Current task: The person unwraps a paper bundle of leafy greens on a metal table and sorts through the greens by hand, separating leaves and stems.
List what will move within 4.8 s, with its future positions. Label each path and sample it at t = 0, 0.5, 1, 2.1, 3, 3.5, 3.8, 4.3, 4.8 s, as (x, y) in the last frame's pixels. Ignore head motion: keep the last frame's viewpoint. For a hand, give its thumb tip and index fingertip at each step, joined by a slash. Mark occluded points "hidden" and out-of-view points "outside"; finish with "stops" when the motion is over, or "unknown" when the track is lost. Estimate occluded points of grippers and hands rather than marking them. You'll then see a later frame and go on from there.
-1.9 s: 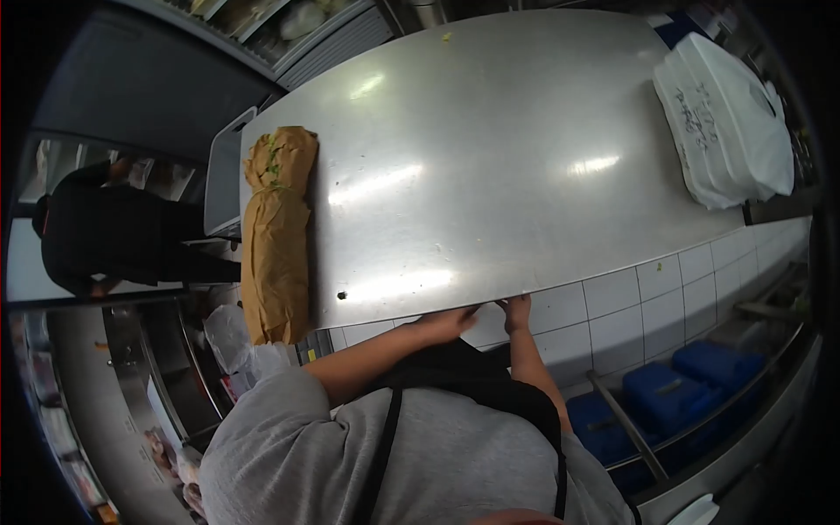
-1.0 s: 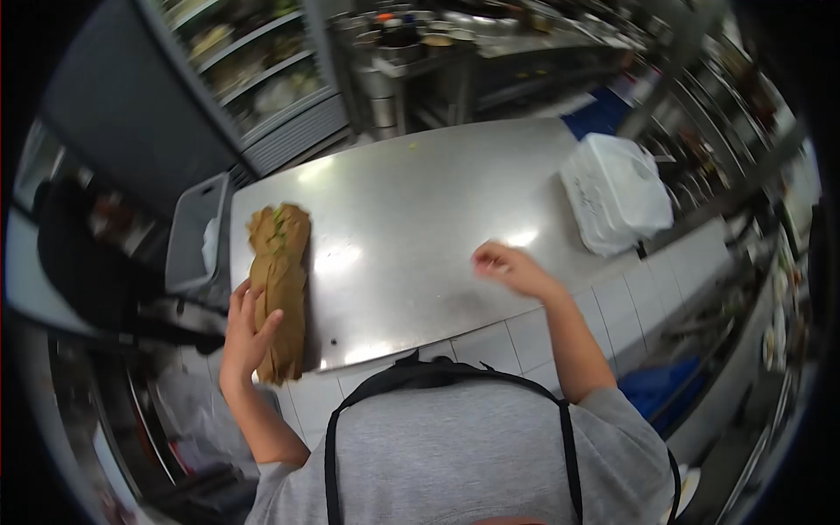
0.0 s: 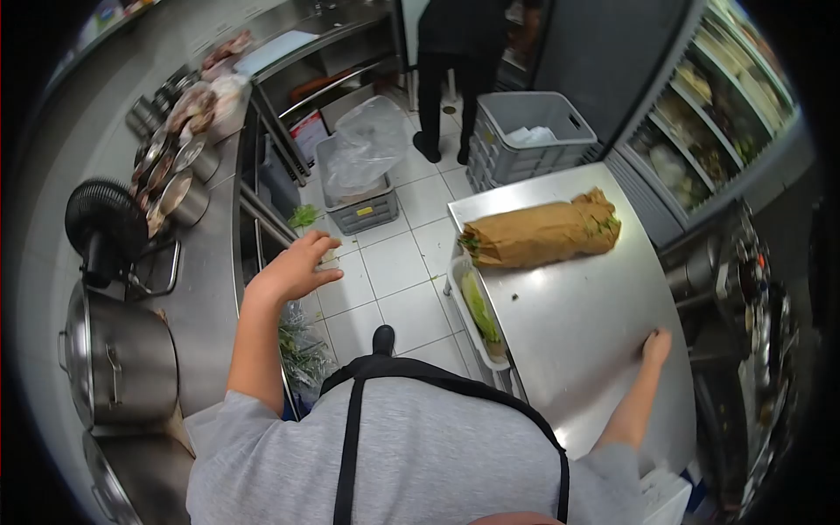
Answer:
clear plastic bag of herbs: (302, 352) (302, 352) (302, 352) (285, 308) (290, 335) (296, 344) (300, 364) hidden hidden
left hand: (340, 273)/(336, 243) (313, 235)/(314, 210) (226, 225)/(224, 212) (296, 323)/(288, 327) (258, 332)/(258, 341) (270, 358)/(268, 366) (274, 368)/(270, 378) (280, 382)/(275, 392) (278, 345)/(270, 354)
right hand: (655, 333)/(658, 329) (484, 299)/(491, 280) (370, 240)/(373, 239) (392, 211)/(397, 211) (274, 333)/(265, 334) (288, 327)/(293, 317) (265, 351)/(258, 357) (254, 349)/(246, 349) (379, 252)/(386, 251)

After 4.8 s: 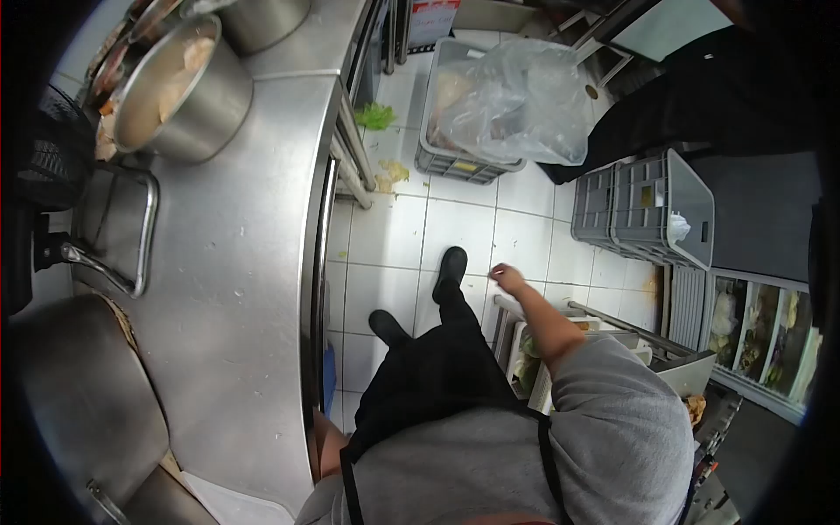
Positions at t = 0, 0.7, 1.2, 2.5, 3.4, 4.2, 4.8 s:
brown wrapping paper: (694, 409) (694, 409) (694, 409) (694, 409) (694, 409) (649, 420) (644, 476)
bunch of leafy greens: (681, 429) (681, 429) (681, 429) (681, 429) (681, 429) (674, 429) (636, 493)
thin green rubber band: hidden hidden hidden (681, 430) (677, 430) (661, 464) (639, 517)
left hand: (314, 374)/(294, 373) (444, 231)/(448, 188) (495, 172)/(509, 144) (490, 307)/(491, 298) (695, 458)/(700, 439) (652, 454)/(693, 431) (630, 486)/(658, 487)
right hand: (486, 274)/(491, 272) (543, 271)/(546, 272) (587, 278)/(588, 280) (665, 455)/(664, 457) (665, 440)/(664, 438) (640, 475)/(643, 472) (627, 523)/(624, 519)

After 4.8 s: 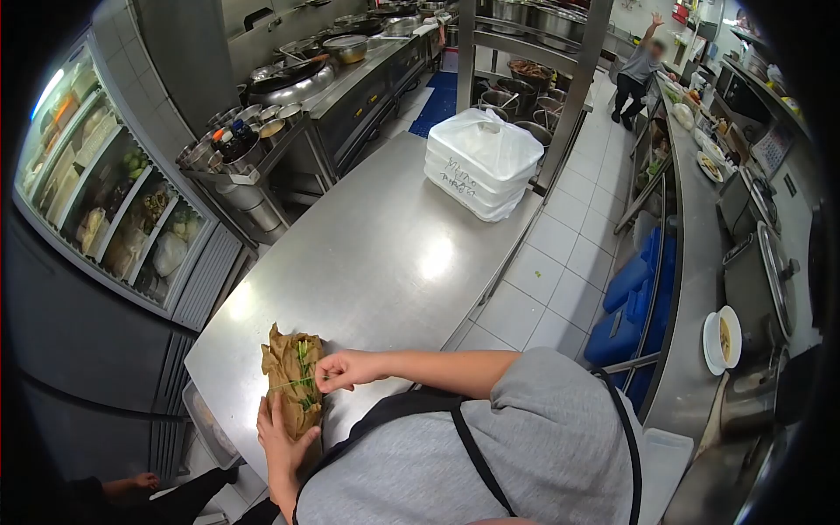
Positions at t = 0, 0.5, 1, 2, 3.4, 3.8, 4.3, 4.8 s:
brown wrapping paper: (291, 400) (290, 416) (292, 395) (296, 421) (273, 444) (270, 450) (272, 407) (271, 375)
bunch of leafy greens: (303, 374) (299, 377) (300, 372) (301, 378) (280, 406) (291, 394) (279, 357) (291, 333)
left hand: (313, 433)/(273, 394) (249, 380)/(234, 388) (256, 320)/(249, 334) (297, 421)/(269, 396) (304, 359)/(297, 358) (313, 398)/(267, 370) (281, 409)/(245, 384) (260, 370)/(249, 353)
right hand: (322, 394)/(326, 394) (323, 390)/(323, 384) (306, 319)/(315, 320) (279, 330)/(286, 332) (271, 345)/(253, 316) (278, 360)/(276, 351) (307, 384)/(302, 364) (324, 335)/(324, 329)

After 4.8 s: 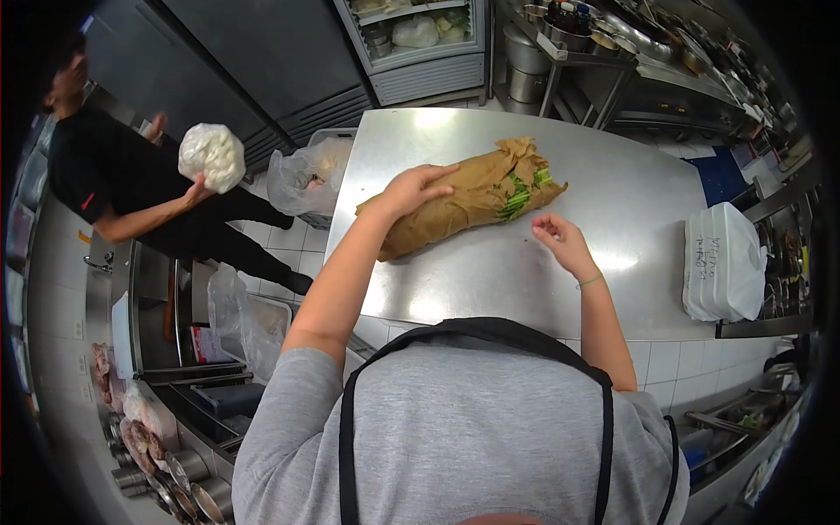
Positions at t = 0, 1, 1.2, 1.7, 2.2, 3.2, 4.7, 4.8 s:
brown wrapping paper: (457, 205) (468, 216) (476, 232) (493, 238) (475, 233) (493, 244) (509, 233) (512, 232)
bunch of leafy greens: (517, 198) (554, 222) hidden hidden hidden (457, 236) (470, 278) (471, 279)
left hand: (453, 191)/(456, 168) (460, 267)/(461, 225) (459, 229)/(450, 192) (473, 242)/(476, 227) (460, 205)/(450, 177) (489, 297)/(477, 231) (486, 254)/(480, 219) (487, 255)/(483, 220)
right hand: (534, 230)/(535, 226) (494, 262)/(491, 227) (504, 277)/(502, 243) (496, 309)/(493, 265) (493, 257)/(486, 206) (533, 252)/(502, 250) (537, 272)/(529, 238) (538, 274)/(530, 239)

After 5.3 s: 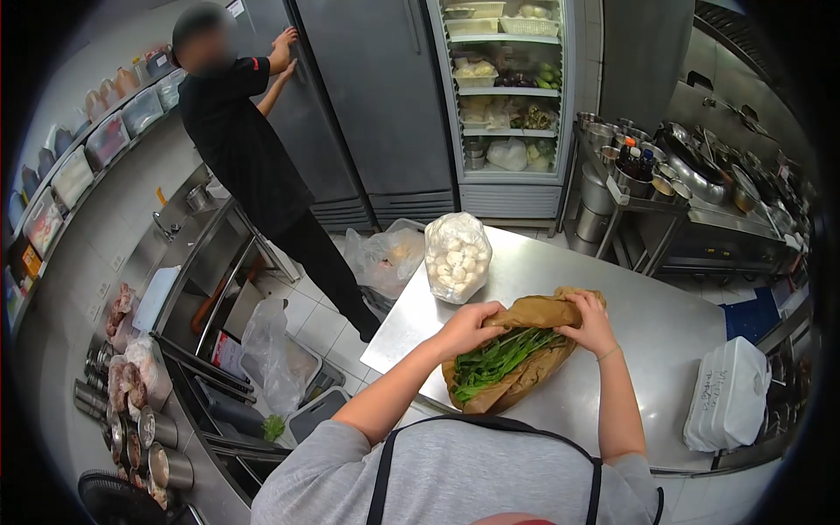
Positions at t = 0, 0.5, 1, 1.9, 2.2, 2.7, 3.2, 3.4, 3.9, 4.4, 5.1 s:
brown wrapping paper: (528, 354) (532, 349) (532, 353) (541, 356) (535, 353) (537, 345) (488, 299) (487, 291) stops
bunch of leafy greens: (504, 358) (504, 354) (506, 342) (528, 337) (529, 329) (544, 319) (520, 339) (522, 338) (533, 356) (538, 360) (535, 346)
left hand: (503, 329)/(506, 318) (496, 324)/(493, 317) (473, 333)/(452, 285) (519, 391)/(496, 334) (507, 369)/(496, 319) (519, 354)/(529, 301) (507, 407)/(525, 394) (513, 401)/(526, 391) (545, 327)/(558, 294) (559, 345)/(570, 316) (539, 418)/(557, 397)
right hand: (560, 329)/(569, 297) (608, 295)/(611, 286) (608, 301)/(611, 295) (579, 308)/(584, 300) (584, 312)/(588, 305) (603, 361)/(622, 353) (590, 350)/(597, 336) (606, 363)/(613, 358) (542, 397)/(556, 363) (560, 415)/(572, 390) (564, 413)/(571, 383)

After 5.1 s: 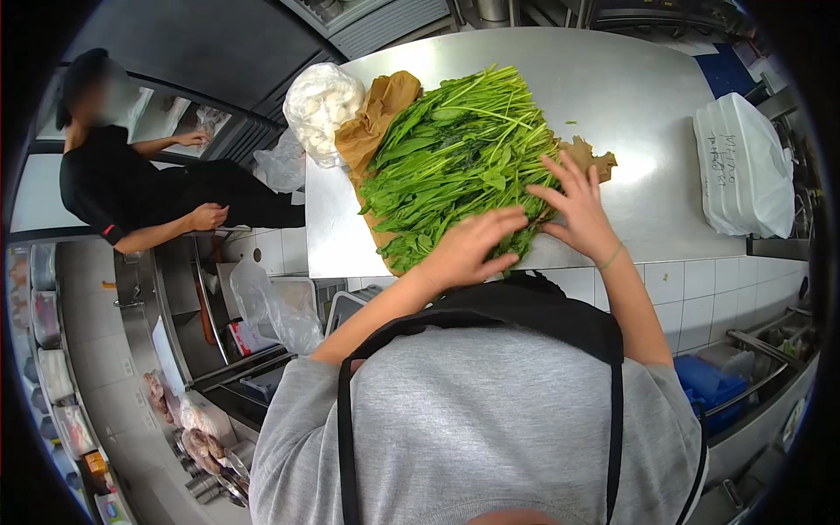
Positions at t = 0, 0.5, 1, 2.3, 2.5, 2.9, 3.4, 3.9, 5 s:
brown wrapping paper: (377, 123) (384, 99) (380, 101) (375, 116) stops
bunch of leafy greens: (457, 168) (464, 178) (466, 176) (465, 178) (460, 182) (460, 189) (462, 189) (457, 177) (440, 202)
left hand: (513, 255)/(522, 220) (418, 131)/(404, 107) (444, 138)/(424, 113) (442, 192)/(433, 168) (474, 225)/(458, 178) (443, 198)/(438, 161) (451, 220)/(407, 149) (467, 237)/(474, 202) (357, 245)/(354, 235)
right hand: (546, 229)/(536, 191) (544, 210)/(541, 188) (534, 208)/(534, 182) (537, 212)/(527, 177) (533, 201)/(503, 141) (520, 178)/(494, 142) (548, 176)/(545, 120) (532, 209)/(527, 184) (477, 139)/(477, 129)

